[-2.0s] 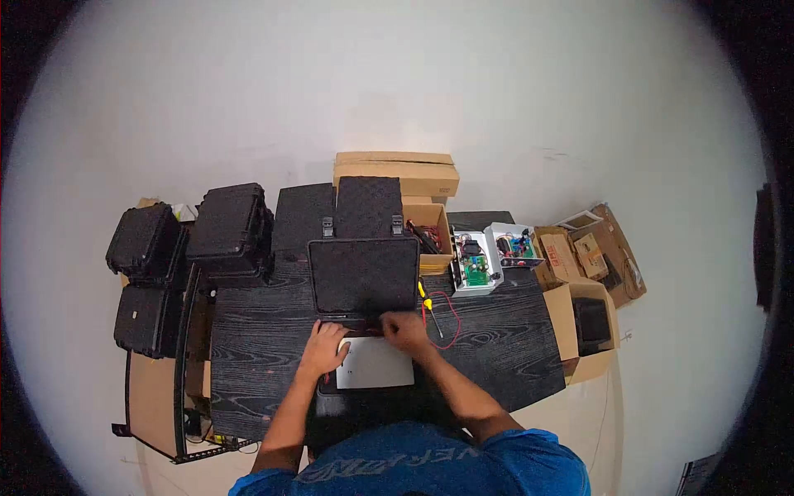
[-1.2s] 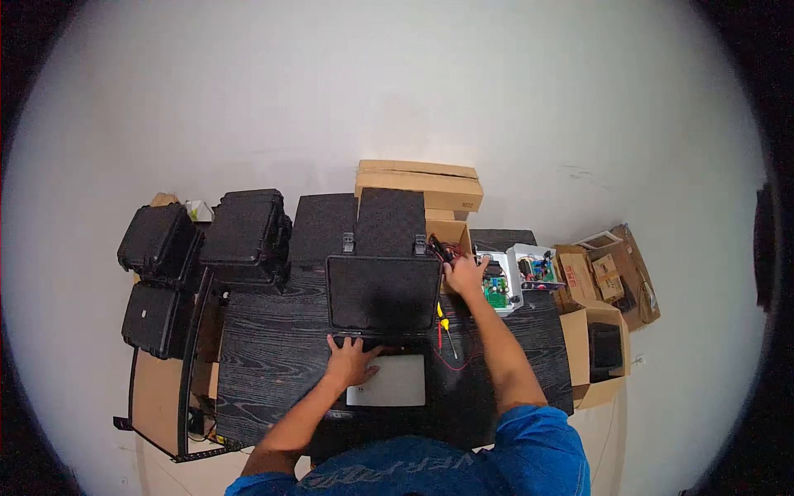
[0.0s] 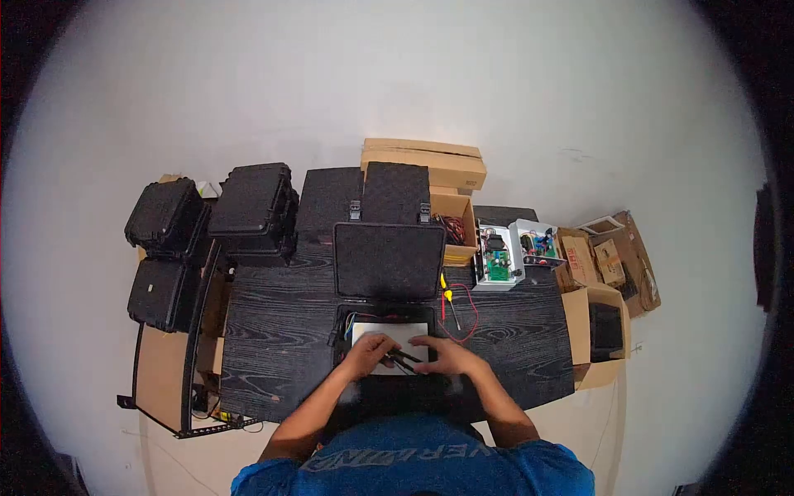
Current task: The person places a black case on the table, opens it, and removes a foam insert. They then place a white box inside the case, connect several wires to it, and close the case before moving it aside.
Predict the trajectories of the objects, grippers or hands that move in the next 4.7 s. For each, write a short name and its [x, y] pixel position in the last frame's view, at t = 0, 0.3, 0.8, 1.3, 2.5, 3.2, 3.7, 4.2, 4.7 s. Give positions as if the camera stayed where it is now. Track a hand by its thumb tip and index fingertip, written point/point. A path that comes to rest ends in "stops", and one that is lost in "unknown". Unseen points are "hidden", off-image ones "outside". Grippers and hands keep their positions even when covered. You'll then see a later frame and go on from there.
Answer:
red and black cable bundle: [399, 358] [391, 325] [388, 315] [388, 314] hidden hidden hidden hidden hidden
red and black cable bundle: hidden hidden hidden hidden [450, 226] [428, 277] [390, 313] stops
left hand: [391, 341]/[397, 348] [382, 327]/[385, 322] [366, 316]/[366, 311] [363, 317]/[367, 311] [373, 327]/[374, 316] [380, 298]/[381, 285] [378, 314]/[383, 311] [368, 318]/[371, 311] [364, 317]/[366, 314]
right hand: [416, 363]/[415, 344] [398, 334]/[394, 324] [405, 319]/[405, 307] [412, 321]/[411, 316] [461, 229]/[460, 227] [473, 283]/[469, 273] [407, 330]/[401, 307] [405, 321]/[397, 308] [406, 321]/[403, 314]

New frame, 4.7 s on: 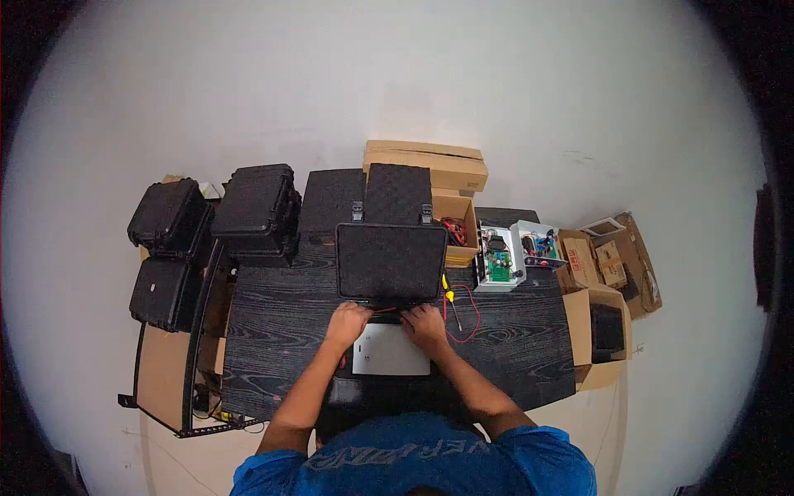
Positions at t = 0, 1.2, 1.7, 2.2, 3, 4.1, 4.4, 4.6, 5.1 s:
black hard carrying case: [391, 311] [392, 312] [390, 328] [388, 343] [388, 343] [152, 325] [133, 313] [131, 302] [133, 287]
left hand: [366, 317]/[368, 314] [361, 318]/[362, 307] [320, 324]/[337, 311] [344, 361]/[330, 334] [358, 391]/[340, 345] [128, 349]/[124, 334] [114, 328]/[113, 317] [107, 313]/[108, 304] [105, 288]/[110, 284]
right hand: [408, 321]/[405, 314] [443, 269]/[461, 250] [447, 304]/[458, 275] [439, 387]/[433, 358] [419, 392]/[430, 360] [202, 380]/[180, 347] [165, 359]/[147, 329] [158, 347]/[144, 320] [151, 328]/[137, 301]

